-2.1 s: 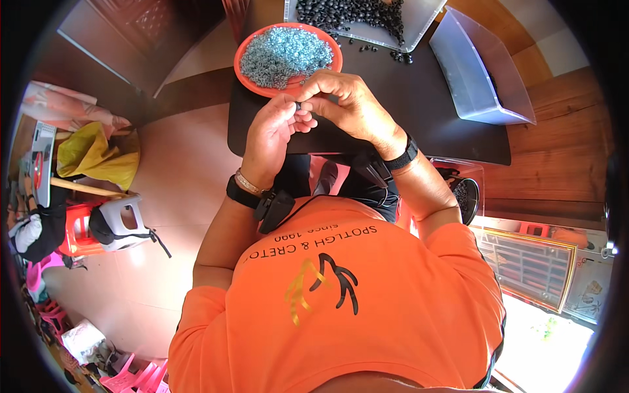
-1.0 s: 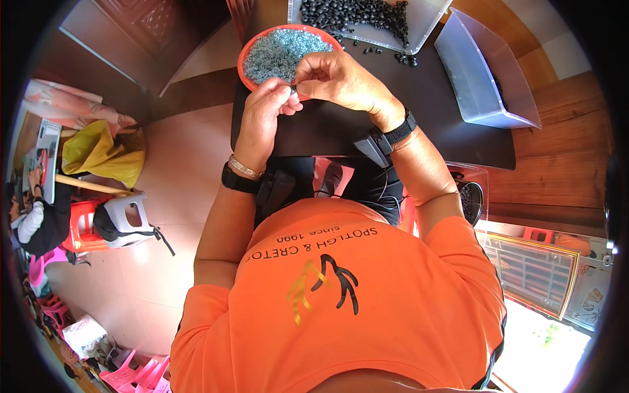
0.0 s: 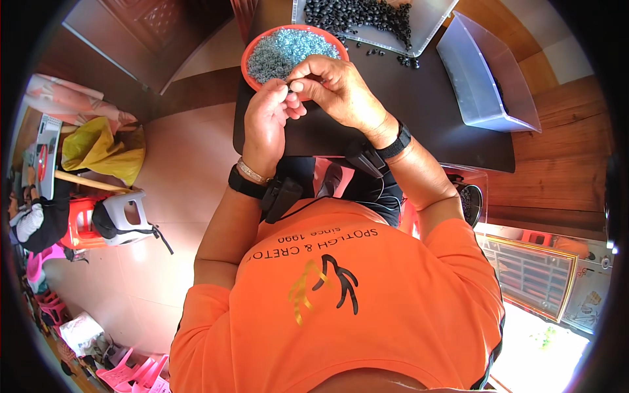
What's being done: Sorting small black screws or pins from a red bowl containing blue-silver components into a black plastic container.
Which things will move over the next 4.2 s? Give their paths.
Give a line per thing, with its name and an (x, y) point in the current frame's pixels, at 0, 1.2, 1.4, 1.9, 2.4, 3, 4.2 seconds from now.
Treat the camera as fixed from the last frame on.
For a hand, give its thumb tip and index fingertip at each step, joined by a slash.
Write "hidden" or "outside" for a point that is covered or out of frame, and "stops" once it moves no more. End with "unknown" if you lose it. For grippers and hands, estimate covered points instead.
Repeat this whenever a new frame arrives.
small black plastic cap: (289, 85) (296, 109) (296, 109) (297, 111) (297, 111) (299, 113) (302, 106)
left hand: (278, 87)/(292, 90) (286, 109)/(301, 113) (285, 109)/(300, 112) (287, 110)/(302, 112) (286, 110)/(303, 113) (287, 111)/(304, 117) (291, 105)/(304, 108)
right hand: (295, 84)/(293, 84) (330, 56)/(324, 48) (314, 72)/(309, 69) (312, 63)/(311, 62) (295, 87)/(292, 83) (301, 65)/(296, 64) (306, 96)/(304, 90)

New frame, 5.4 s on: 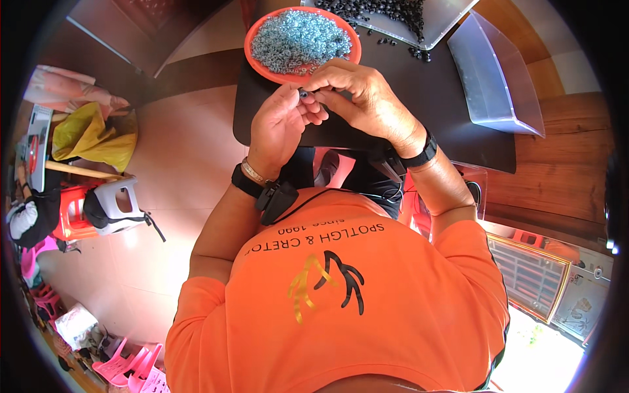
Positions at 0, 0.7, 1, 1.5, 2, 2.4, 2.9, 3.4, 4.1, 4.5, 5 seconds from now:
small black plastic plug: hidden hidden hidden hidden (372, 33) (305, 87) (306, 90) (308, 92) hidden hidden hidden
left hand: (286, 88)/(308, 95) (298, 102)/(314, 100) (296, 104)/(311, 104) (296, 102)/(311, 102) (291, 97)/(308, 100) (289, 94)/(308, 97) unknown
right hand: (321, 97)/(310, 88) (350, 105)/(344, 97) (375, 85)/(370, 78) (397, 40)/(392, 37) (377, 45)/(370, 45) (312, 77)/(301, 81) (313, 83)/(302, 86) (314, 87)/(302, 91) (306, 103)/(300, 83) (305, 102)/(300, 88) (517, 53)/(524, 47)

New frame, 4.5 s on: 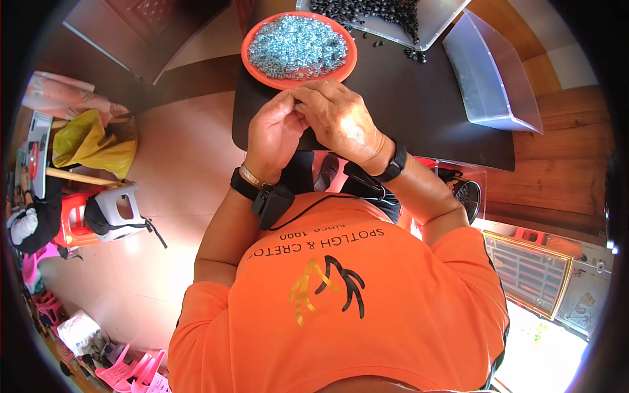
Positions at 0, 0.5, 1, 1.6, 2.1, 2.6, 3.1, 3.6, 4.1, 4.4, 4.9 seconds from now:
small black plastic cap: hidden hidden hidden hidden hidden (361, 50) (311, 100) (308, 102) (311, 102) stops
left hand: (285, 96)/(309, 90) (291, 94)/(313, 99) (288, 97)/(309, 101) (291, 98)/(311, 103) (291, 98)/(311, 102) (292, 99)/(312, 101) (292, 95)/(315, 88) (292, 98)/(312, 92) (297, 102)/(313, 94) (299, 103)/(316, 99) (302, 104)/(319, 105)
right hand: (304, 107)/(297, 93) (512, 50)/(518, 44) (418, 40)/(418, 36) (409, 46)/(407, 46) (393, 48)/(393, 42) (367, 58)/(361, 36) (314, 111)/(305, 79) (312, 112)/(306, 93) (312, 114)/(310, 95) (316, 114)/(313, 98) (309, 72)/(304, 68)

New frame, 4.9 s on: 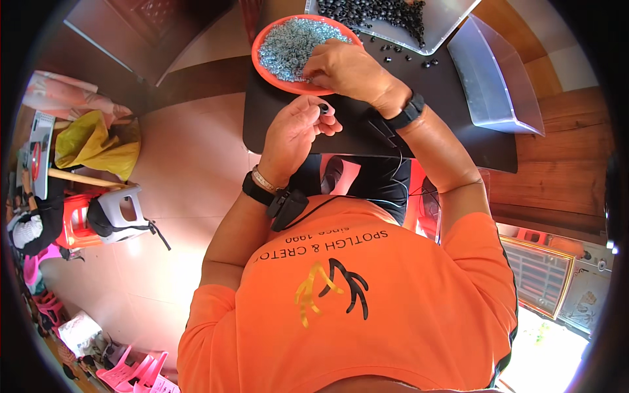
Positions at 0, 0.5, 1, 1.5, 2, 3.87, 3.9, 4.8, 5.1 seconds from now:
small black plastic cap: (323, 108) (324, 109) (324, 109) (324, 109) (323, 109) (314, 108) stops
right hand: (317, 75)/(312, 71) (327, 65)/(323, 62) (320, 71)/(319, 69) (312, 75)/(309, 73) (320, 70)/(321, 66) (323, 103)/(322, 100) (331, 95)/(329, 91) (382, 59)/(381, 53) (356, 69)/(344, 66)

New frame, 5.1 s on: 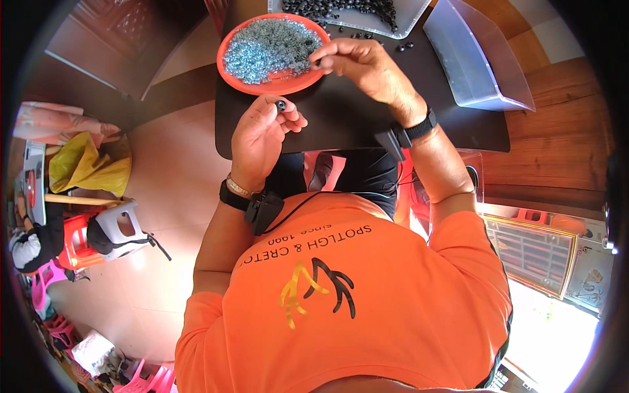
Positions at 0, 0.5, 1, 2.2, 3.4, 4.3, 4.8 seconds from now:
small black plastic plug: (318, 63) (286, 97) hidden hidden hidden hidden hidden
left hand: (269, 107)/(286, 107) (269, 104)/(290, 97) (268, 102)/(290, 100) (268, 101)/(287, 93) (272, 101)/(288, 100) (270, 102)/(287, 104) (275, 102)/(294, 100)
right hand: (325, 61)/(312, 60) (293, 95)/(278, 96) (290, 96)/(285, 95) (287, 115)/(282, 89) (296, 108)/(294, 92) (401, 48)/(404, 44) (316, 99)/(314, 81)

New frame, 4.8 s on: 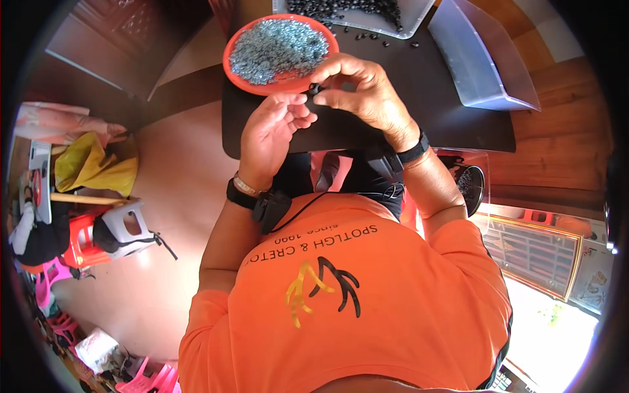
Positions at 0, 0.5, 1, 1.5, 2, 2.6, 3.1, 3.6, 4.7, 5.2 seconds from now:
small black plastic cap: (313, 88) (294, 103) (289, 104) (292, 105) (290, 108) (300, 112) (298, 112) (287, 103) (296, 106) hidden
tiny blue-silver metal insert: hidden hidden hidden hidden hidden hidden hidden (299, 89) (295, 107) hidden
left hand: (278, 103)/(298, 101) (280, 103)/(295, 99) (277, 105)/(294, 96) (278, 108)/(296, 98) (277, 108)/(294, 101) (286, 113)/(304, 111) (286, 114)/(303, 110) (276, 107)/(293, 105) (286, 107)/(299, 107) (268, 101)/(286, 94)
right hand: (320, 99)/(316, 81) (298, 113)/(293, 96) (295, 113)/(289, 98) (298, 116)/(290, 101) (297, 115)/(287, 104) (288, 71)/(283, 68) (295, 68)/(293, 64) (312, 89)/(308, 83) (306, 103)/(308, 96) (296, 114)/(286, 97)

